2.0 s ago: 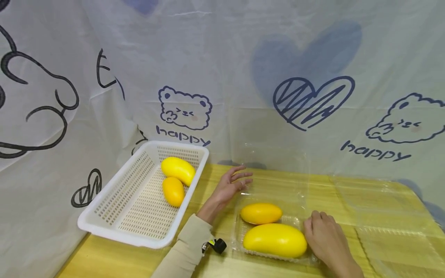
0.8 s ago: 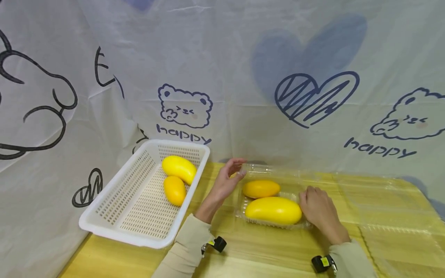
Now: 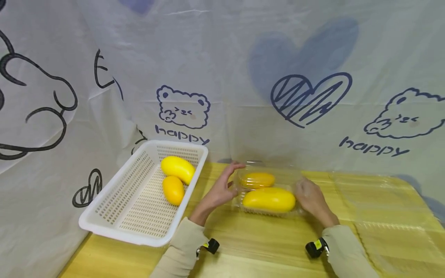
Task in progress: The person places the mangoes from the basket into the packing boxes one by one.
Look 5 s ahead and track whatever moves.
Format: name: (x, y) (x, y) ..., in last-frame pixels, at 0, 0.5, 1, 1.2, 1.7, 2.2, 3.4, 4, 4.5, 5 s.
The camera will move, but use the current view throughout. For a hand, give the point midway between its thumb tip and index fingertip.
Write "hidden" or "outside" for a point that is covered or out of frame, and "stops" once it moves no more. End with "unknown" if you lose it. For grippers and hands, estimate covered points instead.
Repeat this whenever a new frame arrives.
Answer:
left hand: (241, 177) (244, 184) (244, 188) (244, 189) (257, 187) (283, 216) (294, 209) (294, 210) (295, 210) (296, 215)
right hand: (294, 183) (296, 185) (296, 191) (295, 193) (295, 196) stops

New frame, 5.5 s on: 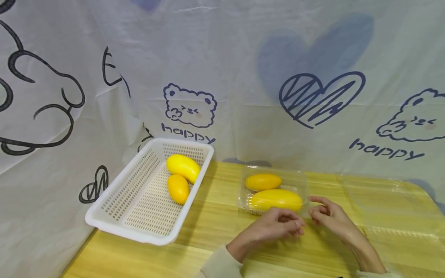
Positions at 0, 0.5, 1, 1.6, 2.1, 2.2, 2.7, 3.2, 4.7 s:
left hand: (297, 220) (262, 189) (239, 179) (237, 187) stops
right hand: (302, 201) (303, 200) (303, 200) (303, 199) (289, 204) (279, 210) (248, 215) (242, 206) (250, 208)

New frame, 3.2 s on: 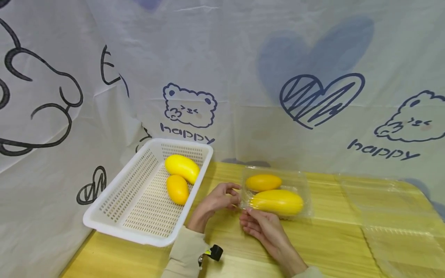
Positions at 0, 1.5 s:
right hand: (242, 206) (251, 209)

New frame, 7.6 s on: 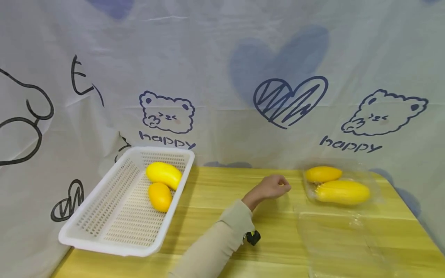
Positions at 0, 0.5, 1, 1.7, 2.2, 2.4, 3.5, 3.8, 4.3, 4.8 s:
clear plastic clamshell box: hidden hidden hidden (269, 236) (259, 222) (256, 217) (254, 210) stops
large yellow mango: (165, 174) (165, 174) (165, 174) (165, 174) (166, 174) (164, 174) (152, 176) (148, 171) (148, 162) (142, 160)
left hand: (287, 184) (253, 162) (199, 150) (172, 162) (169, 172) (169, 173) (163, 170) (160, 164) (158, 152) (149, 148)

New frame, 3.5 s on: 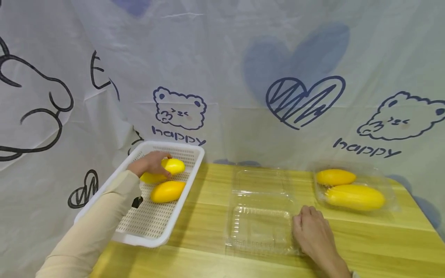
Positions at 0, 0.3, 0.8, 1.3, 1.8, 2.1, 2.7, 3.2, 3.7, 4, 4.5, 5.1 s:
large yellow mango: (163, 171) (159, 166) (159, 157) (154, 154) (151, 158) (148, 160) (161, 156) (178, 160) (198, 167) (205, 171) (223, 180) (245, 195)
left hand: (173, 166) (171, 159) (169, 148) (161, 143) (155, 144) (151, 146) (159, 142) (179, 147) (199, 154) (208, 157) (225, 167) (247, 183)

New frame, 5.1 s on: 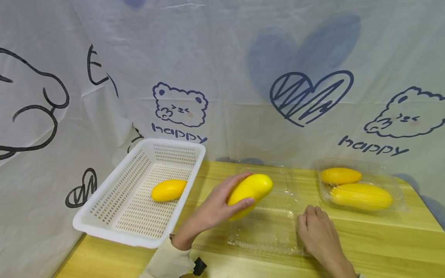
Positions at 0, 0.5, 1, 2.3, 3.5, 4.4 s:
large yellow mango: (248, 195) (261, 207) (267, 219) (268, 235) stops
left hand: (250, 183) (262, 197) (269, 211) (268, 220) (198, 179) (180, 179)

